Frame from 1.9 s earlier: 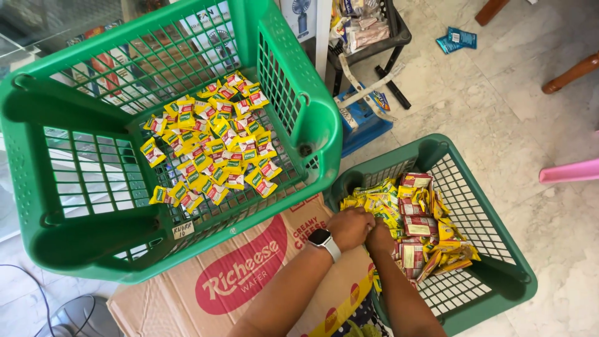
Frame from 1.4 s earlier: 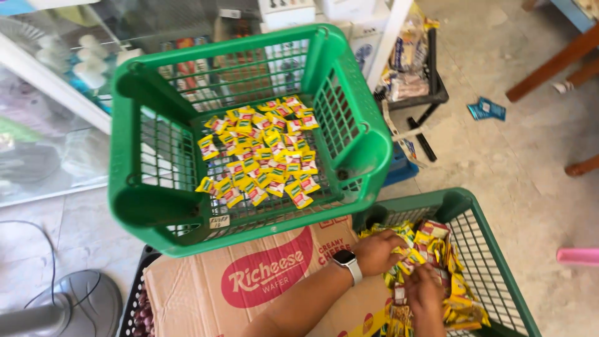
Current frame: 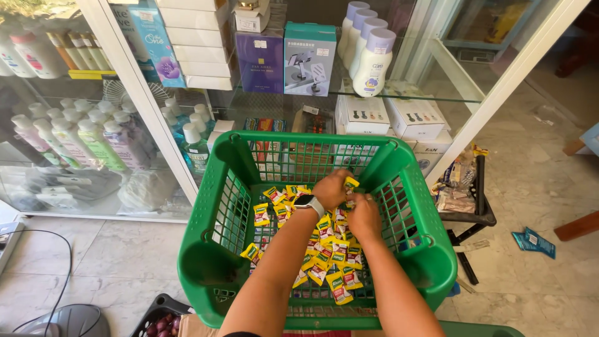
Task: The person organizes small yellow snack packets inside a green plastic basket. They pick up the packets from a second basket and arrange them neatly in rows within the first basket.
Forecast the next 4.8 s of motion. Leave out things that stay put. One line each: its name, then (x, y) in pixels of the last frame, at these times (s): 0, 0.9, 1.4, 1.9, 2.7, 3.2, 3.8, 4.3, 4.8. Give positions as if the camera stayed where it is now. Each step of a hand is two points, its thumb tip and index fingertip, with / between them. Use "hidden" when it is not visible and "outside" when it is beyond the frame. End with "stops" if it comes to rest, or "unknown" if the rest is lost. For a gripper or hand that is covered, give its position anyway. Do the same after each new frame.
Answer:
yellow snack packet: (351, 183) (339, 195) (358, 199) stops
yellow snack packet: hidden hidden hidden hidden (332, 215) (329, 206) (343, 195) (347, 201) (347, 201)
left hand: (346, 187)/(347, 174) (339, 201)/(333, 188) (358, 199)/(349, 190) (356, 200)/(362, 196) (324, 228)/(319, 211) (329, 207)/(323, 194) (344, 198)/(336, 188) (335, 205)/(327, 196) (334, 208)/(334, 197)
right hand: (354, 212)/(350, 199) (330, 247)/(337, 222) (331, 248)/(337, 227) (329, 246)/(335, 226) (326, 244)/(328, 225) (324, 239)/(342, 217) (329, 232)/(347, 210) (330, 234)/(350, 206) (332, 238)/(347, 204)

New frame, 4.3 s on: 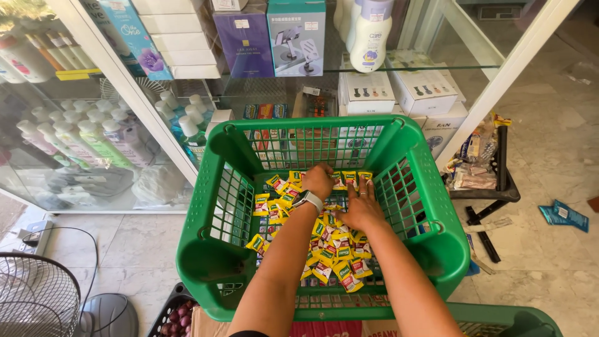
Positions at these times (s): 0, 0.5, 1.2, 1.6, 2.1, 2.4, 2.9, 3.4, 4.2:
yellow snack packet: hidden hidden (349, 222) (360, 195) (349, 199) (354, 190) (355, 191) (363, 211) (363, 211)
yellow snack packet: hidden hidden hidden hidden (342, 201) (347, 198) (348, 200) (353, 208) (353, 208)
yellow snack packet: hidden hidden hidden hidden hidden hidden hidden (357, 228) (362, 206)
left hand: (339, 182)/(330, 174) (339, 185)/(338, 174) (341, 216)/(338, 201) (350, 196)/(340, 185) (346, 203)/(344, 192) (351, 202)/(349, 192) (351, 199)/(349, 190) (347, 229)/(350, 219) (344, 202)/(334, 198)
right hand: (334, 213)/(355, 182) (336, 217)/(351, 180) (347, 228)/(356, 214) (358, 207)/(364, 194) (363, 207)/(357, 199) (368, 202)/(365, 204) (366, 197)/(365, 198) (361, 234)/(362, 224) (362, 211)/(372, 200)

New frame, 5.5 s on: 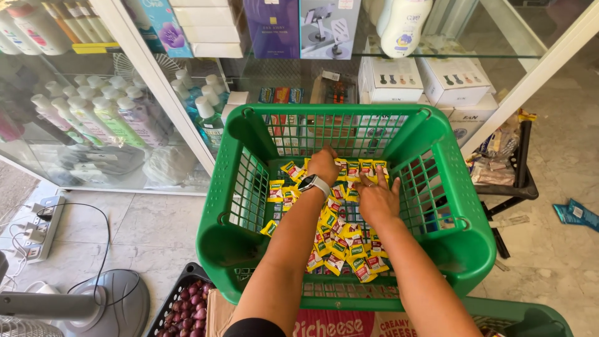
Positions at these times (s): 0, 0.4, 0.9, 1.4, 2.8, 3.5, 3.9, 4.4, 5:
yellow snack packet: hidden hidden hidden (321, 207) (319, 170) (324, 169) (320, 174) (322, 179) (322, 179)
left hand: (343, 169)/(335, 157) (334, 188)/(332, 175) (314, 189)/(314, 187) (315, 204)/(312, 197) (322, 171)/(312, 159) (323, 167)/(319, 160) (324, 180)/(320, 173) (316, 232)/(310, 209) (317, 204)/(324, 196)
right hand: (362, 196)/(355, 185) (358, 199)/(351, 186) (338, 220)/(334, 209) (332, 264)/(336, 247) (340, 188)/(343, 171) (334, 197)/(334, 171) (343, 205)/(343, 180) (344, 245)/(334, 222) (333, 238)/(337, 207)

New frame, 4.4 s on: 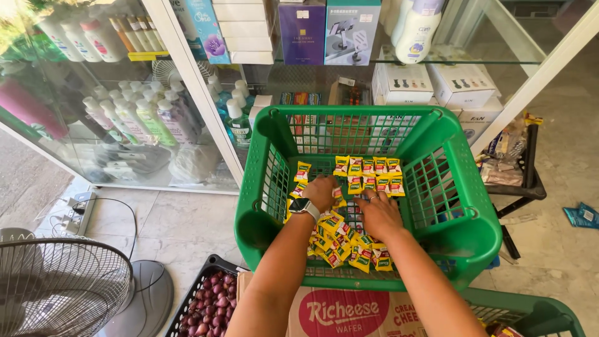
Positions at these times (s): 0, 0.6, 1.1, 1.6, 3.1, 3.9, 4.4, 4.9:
left hand: (336, 211)/(331, 192) (337, 187)/(343, 181) (355, 183)/(347, 162) (351, 169)/(338, 150) (317, 172)/(318, 169) (336, 182)/(321, 175) (344, 185)/(338, 174) (343, 189)/(337, 177)
right hand: (362, 221)/(353, 201) (352, 215)/(355, 190) (354, 204)/(370, 178) (354, 201)/(371, 174) (335, 197)/(342, 175) (353, 207)/(344, 180) (378, 199)/(381, 182) (364, 199)/(369, 187)

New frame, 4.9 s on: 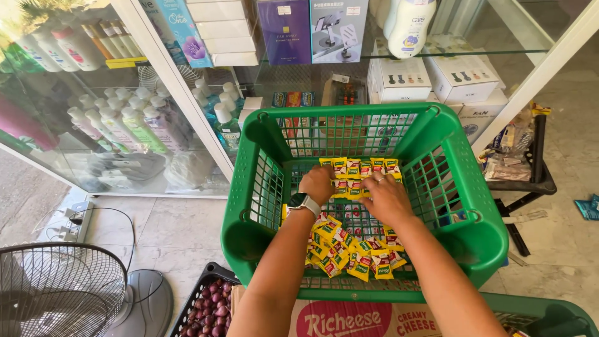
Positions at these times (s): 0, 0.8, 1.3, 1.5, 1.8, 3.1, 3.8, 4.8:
yellow snack packet: hidden hidden hidden (339, 196) (309, 164) (313, 161) stops
yellow snack packet: hidden hidden hidden (357, 225) (331, 181) (326, 180) hidden (327, 179)
left hand: (341, 191)/(334, 178) (338, 211)/(343, 198) (342, 248)/(345, 232) (340, 208)/(336, 201) (312, 167)/(302, 165) (313, 181)/(304, 167) (337, 195)/(339, 185) (334, 227)/(337, 218)
right hand: (362, 202)/(367, 189) (356, 234)/(359, 221) (373, 259)/(370, 240) (366, 242)/(368, 227) (334, 184)/(338, 178) (333, 191)/(324, 184) (350, 236)/(346, 220) (356, 258)/(360, 245)

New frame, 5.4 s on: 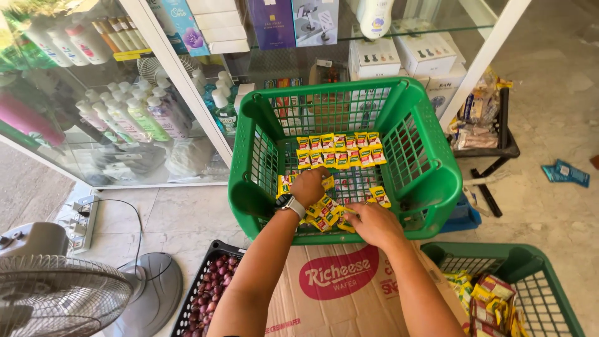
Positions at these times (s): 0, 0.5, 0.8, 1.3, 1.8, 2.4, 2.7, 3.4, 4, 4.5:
yellow snack packet: (380, 197) (379, 183) (378, 174) (382, 176) (379, 180) (370, 138) (376, 134) (376, 132) hidden hidden
left hand: (321, 184)/(329, 175) (368, 172)/(364, 163) (371, 183)/(376, 171) (380, 182)/(380, 171) (364, 183)/(367, 172) (370, 136)/(362, 135) (373, 132)/(365, 132) (371, 139)/(377, 133) (371, 160)/(367, 155) (378, 181)/(374, 171)
right hand: (347, 214)/(350, 206) (374, 213)/(373, 191) (372, 212)/(374, 190) (384, 203)/(378, 199) (378, 189)/(380, 174) (373, 176)/(372, 158) (372, 179)/(368, 170) (368, 185)/(364, 168) (377, 162)/(373, 152) (374, 158)/(370, 152)

